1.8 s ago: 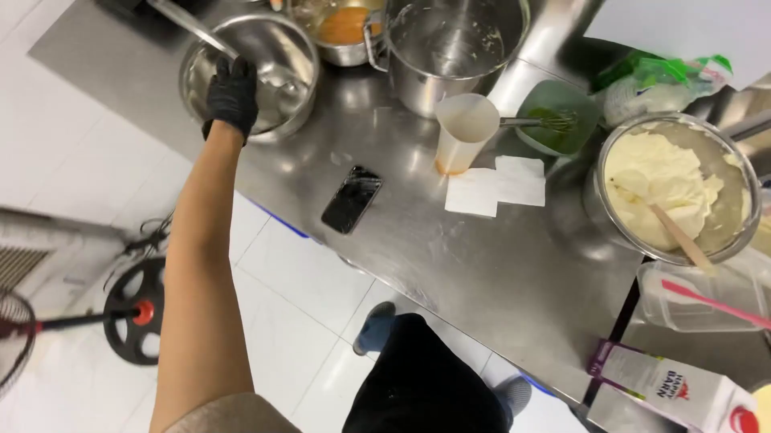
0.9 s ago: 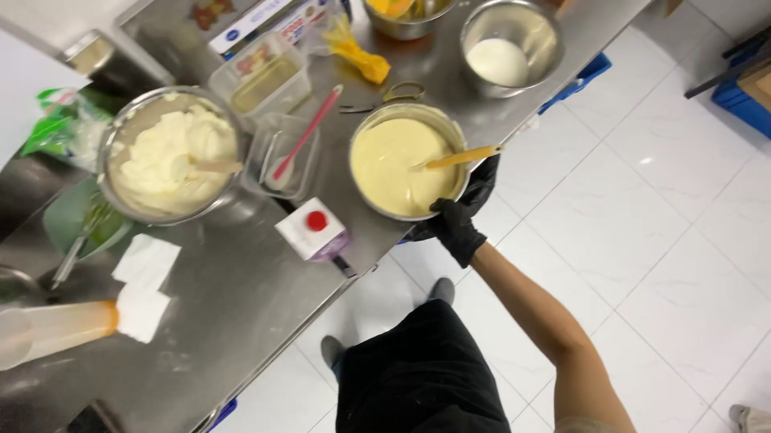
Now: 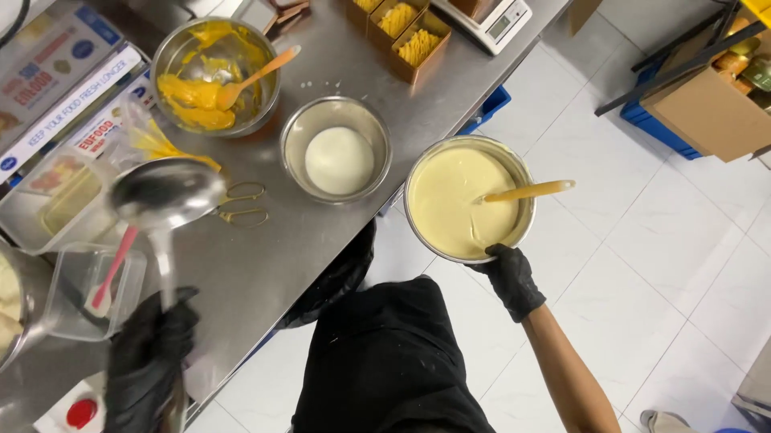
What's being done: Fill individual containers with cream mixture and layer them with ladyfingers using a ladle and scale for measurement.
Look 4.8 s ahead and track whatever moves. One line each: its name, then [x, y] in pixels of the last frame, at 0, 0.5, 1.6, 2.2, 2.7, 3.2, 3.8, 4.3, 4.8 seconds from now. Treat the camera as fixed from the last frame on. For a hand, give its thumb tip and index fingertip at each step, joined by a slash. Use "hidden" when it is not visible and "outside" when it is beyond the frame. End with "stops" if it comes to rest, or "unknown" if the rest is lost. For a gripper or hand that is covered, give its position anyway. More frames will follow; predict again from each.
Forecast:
steel ladle: [165, 265] [397, 147] [495, 122] [469, 100] [494, 90] [508, 113] [518, 108] [515, 104] [496, 107]
steel bowl of pale yellow cream: [469, 198] [431, 128] [494, 40] stops
yellow-handled spatula: [516, 194] [516, 194] [516, 194] [488, 87] [555, 11] outside outside outside outside
left hand: [200, 317]/[209, 293] [417, 190]/[414, 171] [529, 140]/[501, 127] [494, 112]/[494, 114] [499, 91]/[497, 95] [524, 124]/[513, 122] [535, 127]/[523, 125] [530, 120]/[519, 116] [510, 113]/[498, 110]
right hand: [490, 246]/[479, 246] [473, 158]/[467, 161] outside [509, 68]/[510, 76] outside/[583, 0] outside outside outside outside

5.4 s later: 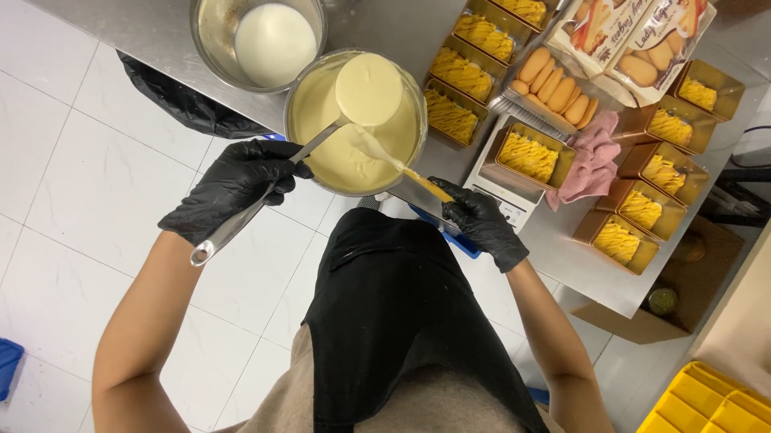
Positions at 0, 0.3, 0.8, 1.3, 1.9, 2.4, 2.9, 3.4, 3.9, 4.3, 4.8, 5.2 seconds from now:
steel ladle: [304, 152] [304, 142] [379, 155] [479, 170] [471, 167] [479, 170] [484, 172] [479, 170] [474, 166] [470, 165] [480, 176] [478, 179]
yellow-handled spatula: [410, 173] [399, 181] [395, 167] stops
pink cloth: [590, 159] [590, 159] [590, 159] [590, 159] [590, 159] [590, 159] [590, 159] [590, 159] [590, 163] [578, 157] [573, 162] [573, 162]
left hand: [295, 166]/[306, 159] [293, 156]/[311, 148] [368, 166]/[380, 164] [466, 185]/[473, 184] [443, 190]/[463, 165] [451, 193]/[470, 171] [464, 195]/[473, 179] [444, 198]/[463, 175] [440, 194]/[461, 168] [444, 194]/[457, 173] [471, 185]/[482, 186] [464, 189]/[473, 185]
right hand: [444, 209]/[437, 181] [420, 214]/[412, 191] [434, 244]/[431, 209] [488, 289]/[474, 264] [495, 285]/[485, 266] [496, 280]/[486, 263] [498, 283]/[486, 265] [509, 280]/[495, 262] [561, 198]/[582, 181] [543, 186]/[549, 175] [536, 228]/[554, 210] [534, 236]/[548, 218]

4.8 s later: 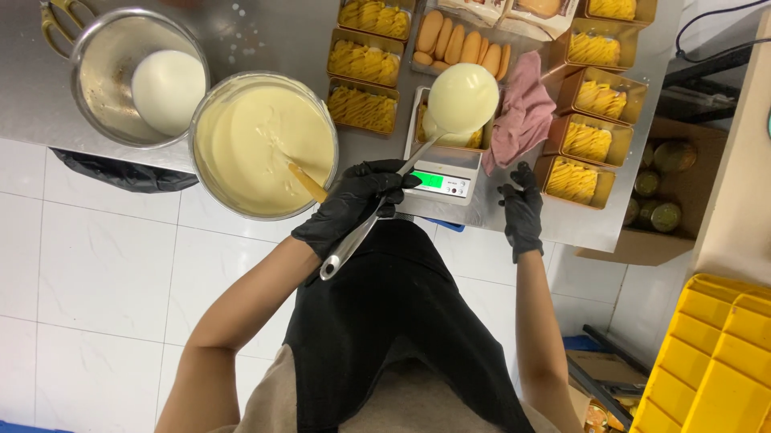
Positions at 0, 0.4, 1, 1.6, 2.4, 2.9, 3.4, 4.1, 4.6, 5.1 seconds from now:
steel ladle: [407, 166] [397, 173] [222, 196] [238, 182] [241, 208] stops
gold rectangular tin: [451, 127] [451, 127] [451, 127] [447, 128] [453, 157] [473, 215] [438, 201] [446, 207] [483, 226] [544, 245]
left hand: [401, 178]/[415, 174] [382, 188]/[396, 179] [217, 218]/[225, 203] [230, 211]/[229, 199] [429, 201]/[407, 153] [437, 247]/[443, 181] [412, 235]/[426, 158] [423, 245]/[408, 178] [455, 246]/[454, 192] [506, 250]/[530, 209]
right hand: [508, 190]/[520, 167] [506, 198]/[516, 177] [500, 148]/[506, 120] [461, 165]/[488, 94] [466, 195]/[486, 130] [473, 234]/[506, 170] [429, 228]/[454, 153] [463, 238]/[462, 165] [497, 259]/[514, 201] [535, 270]/[576, 234]

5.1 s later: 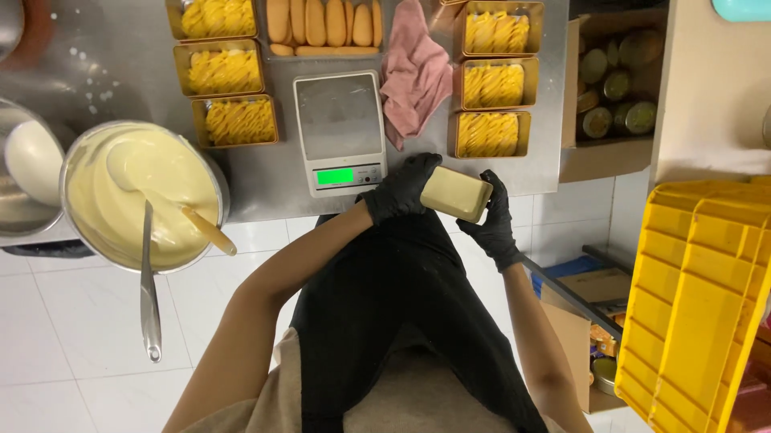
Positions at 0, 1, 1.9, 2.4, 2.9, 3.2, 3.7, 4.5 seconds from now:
gold rectangular tin: [455, 194] [449, 187] [448, 186] [453, 183] [385, 146] outside outside [131, 5]
gold rectangular tin: [237, 121] [237, 121] [237, 121] [237, 121] [237, 121] [237, 121] [245, 104] [310, 104]
left hand: [429, 206]/[439, 158] [428, 205]/[432, 156] [426, 207]/[430, 156] [429, 203]/[436, 152] [362, 185]/[349, 120] [159, 65]/outside [159, 41]/[84, 0] [24, 136]/outside
right hand: [458, 220]/[487, 173] [456, 209]/[485, 181] [453, 210]/[474, 183] [454, 206]/[475, 180] [455, 203]/[473, 173] [411, 189]/[409, 162] [276, 132]/[258, 107] [357, 133]/[344, 126]

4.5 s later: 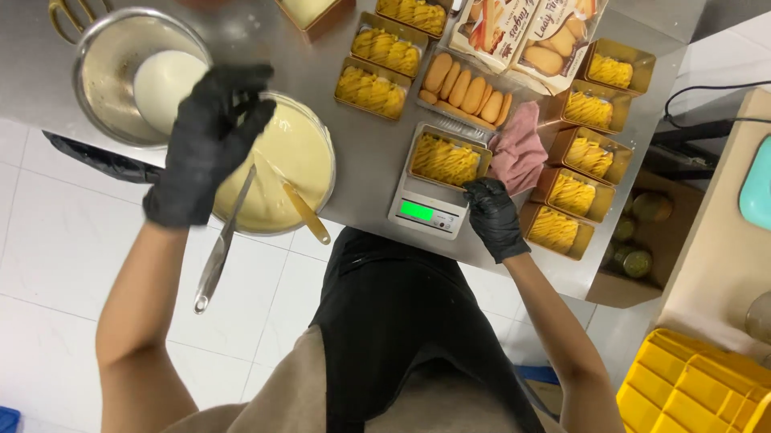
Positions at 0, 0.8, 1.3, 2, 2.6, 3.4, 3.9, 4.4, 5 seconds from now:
steel bowl of pale yellow cream: [271, 165] [271, 165] [271, 165] [274, 195] [324, 227] [556, 260] [558, 246] stops
gold rectangular tin: [447, 160] [428, 166] stops
gold rectangular tin: [555, 230] [555, 230] [555, 230] [555, 230] [547, 242] [667, 261] [316, 217] [305, 180] [305, 180]
gold rectangular tin: [573, 194] [573, 194] [573, 194] [573, 194] [576, 209] [733, 211] [325, 159] [313, 129] [313, 129]
gold rectangular tin: [590, 155] [590, 155] [590, 155] [590, 155] [590, 155] [590, 155] [590, 155] [590, 155] [566, 157]
pink cloth: [519, 149] [506, 156] [506, 172] stops
white digital scale: [436, 186] [427, 195] [423, 197] [415, 194] stops
left hand: [272, 109]/[268, 77] [388, 206]/[381, 190] [380, 211]/[380, 193] [220, 224]/[226, 214] [249, 256]/[254, 247] [494, 253]/[494, 251] [449, 277]/[455, 260] [375, 262]/[384, 256] [439, 265]/[444, 260]
right hand: [473, 198]/[468, 189] [471, 205]/[487, 175] [454, 220]/[456, 197] [491, 266]/[484, 261] [573, 237]/[569, 226] [711, 269]/[710, 260] [337, 199]/[329, 186] [335, 179]/[325, 148] [587, 151]/[590, 129]

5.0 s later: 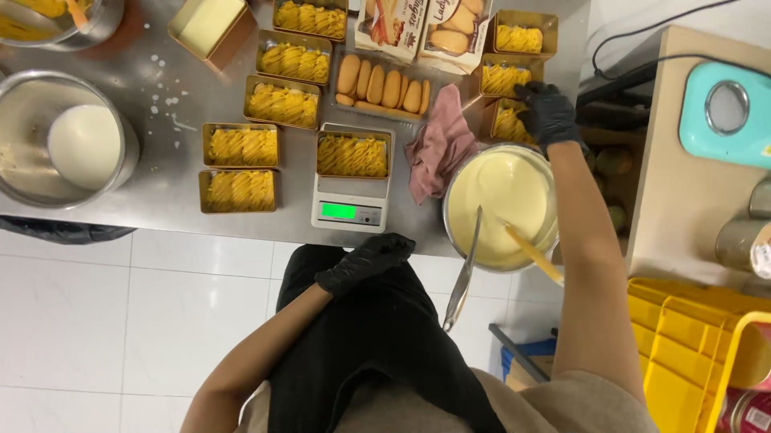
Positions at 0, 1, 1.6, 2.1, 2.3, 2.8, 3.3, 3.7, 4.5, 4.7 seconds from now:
steel ladle: [473, 241] [473, 241] [473, 241] [473, 241] [473, 241] [473, 241] [473, 241] [473, 241] [473, 241] [468, 256]
gold rectangular tin: [239, 191] [239, 191] [196, 194] [152, 181] stops
gold rectangular tin: [241, 146] [241, 146] [241, 146] [241, 146] [241, 146] [221, 144] [151, 132] stops
gold rectangular tin: [510, 123] [453, 92] [262, 280] [277, 267] [272, 241] [268, 236] [271, 223] [267, 202] [230, 208] [230, 208]
gold rectangular tin: [506, 78] [459, 19] [226, 232] [260, 217] [264, 193] [235, 173] stops
gold rectangular tin: [283, 103] [283, 103] [283, 103] [283, 103] [283, 103] [283, 103] [283, 103] [293, 112] [233, 118] [233, 118]
left hand: [405, 257]/[410, 251] [290, 252]/[297, 245] [219, 210]/[225, 209] [177, 189]/[184, 192] [191, 219]/[202, 213] [257, 252]/[238, 241] [261, 243]/[257, 236] [265, 231]/[257, 223] [392, 286]/[395, 275] [466, 301]/[465, 305]
right hand: [523, 112]/[521, 89] [483, 74]/[473, 64] [277, 253]/[254, 249] [286, 245]/[281, 243] [282, 225]/[280, 222] [256, 189]/[261, 164] [252, 139]/[247, 125] [303, 137]/[297, 131] [574, 255]/[588, 246] [553, 291]/[568, 271]

